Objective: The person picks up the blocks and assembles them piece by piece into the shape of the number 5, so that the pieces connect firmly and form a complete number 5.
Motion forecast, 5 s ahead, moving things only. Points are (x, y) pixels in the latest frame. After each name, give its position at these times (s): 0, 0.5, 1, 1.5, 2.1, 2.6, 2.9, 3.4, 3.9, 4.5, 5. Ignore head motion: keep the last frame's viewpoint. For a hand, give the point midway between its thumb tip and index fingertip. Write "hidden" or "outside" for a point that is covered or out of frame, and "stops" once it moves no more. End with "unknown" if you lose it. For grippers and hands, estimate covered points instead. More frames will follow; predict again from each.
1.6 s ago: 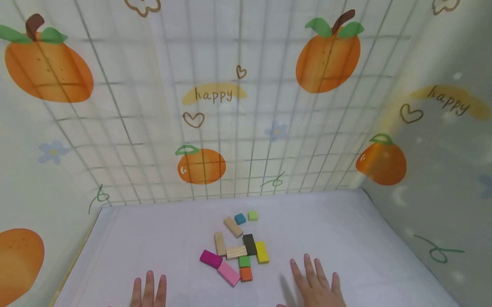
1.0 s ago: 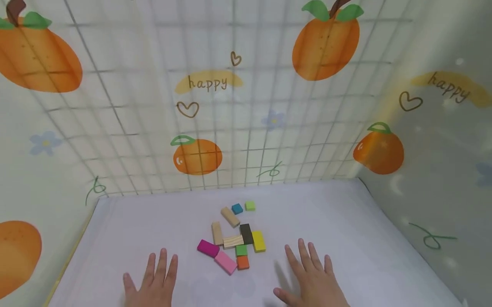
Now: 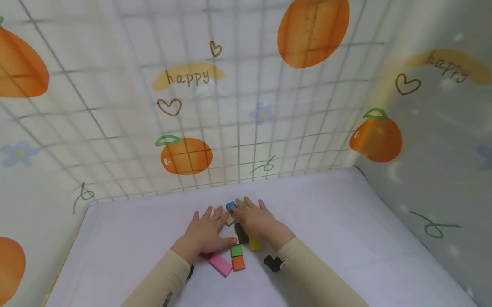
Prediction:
plain wooden block: (228, 218) (222, 210) (220, 207) (223, 205) (224, 206) (219, 205) stops
small lime green block: (244, 202) (242, 201) (245, 200) (244, 200) (246, 200) (249, 204) (259, 212) stops
striped wooden block: (229, 241) (229, 241) (229, 241) (229, 241) (229, 241) (229, 241) (229, 241) (229, 241) (224, 240) (223, 237) (221, 235)
plain wooden block: (210, 232) (210, 232) (210, 232) (210, 232) (210, 232) (210, 232) (210, 232) (210, 232) (208, 226) (204, 240) (205, 252)
left hand: (248, 221) (243, 215) (242, 214) (246, 214) (246, 213) (229, 219) (224, 239) (234, 247) (234, 239) (233, 255) (243, 244)
right hand: (251, 210) (252, 211) (253, 208) (252, 209) (253, 206) (268, 207) (275, 214) (247, 230) (244, 241) (243, 239) (238, 234)

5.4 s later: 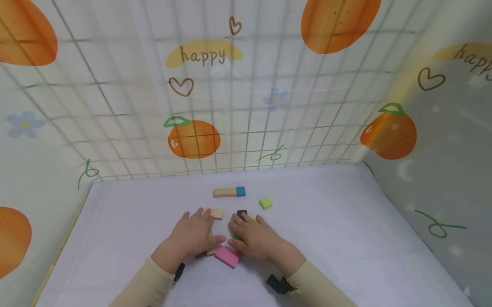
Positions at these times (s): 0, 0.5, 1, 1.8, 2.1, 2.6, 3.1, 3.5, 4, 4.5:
striped wooden block: (217, 214) (209, 210) (217, 201) (208, 203) (208, 202) (210, 199) stops
left hand: (236, 224) (236, 220) (244, 204) (248, 209) (245, 214) (244, 211) (241, 209) (239, 207) stops
right hand: (245, 228) (244, 227) (244, 203) stops

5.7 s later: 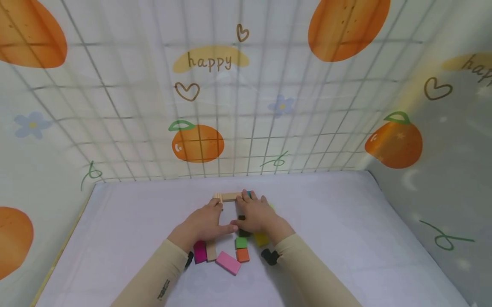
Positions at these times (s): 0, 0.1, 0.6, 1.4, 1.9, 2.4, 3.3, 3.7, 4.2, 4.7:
black block: (244, 228) (244, 228) (244, 228) (244, 228) (244, 228) (244, 225) (227, 224) (222, 225) (221, 221) (220, 220)
left hand: (246, 212) (246, 213) (245, 214) (242, 212) (223, 239) (224, 257) (246, 240) (241, 243) (240, 242) unknown

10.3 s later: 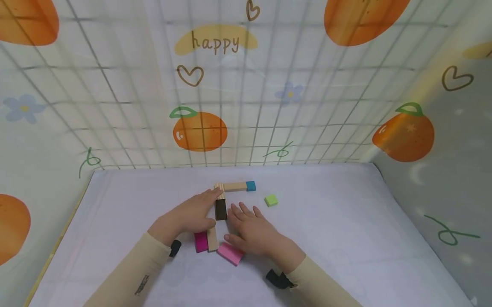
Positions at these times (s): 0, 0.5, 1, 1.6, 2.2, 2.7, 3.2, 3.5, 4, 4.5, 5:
plain wooden block: (212, 239) (212, 239) (212, 234) (235, 241) (247, 231) (244, 233) (241, 221) (239, 220) stops
light pink block: (230, 253) (230, 253) (230, 253) (250, 263) (255, 264) stops
left hand: (235, 203) (224, 237) (244, 260) (259, 270) (263, 254) (263, 264) (266, 252) stops
right hand: (243, 221) (263, 237) (263, 234) (261, 236) (269, 237) (264, 234) (259, 226) stops

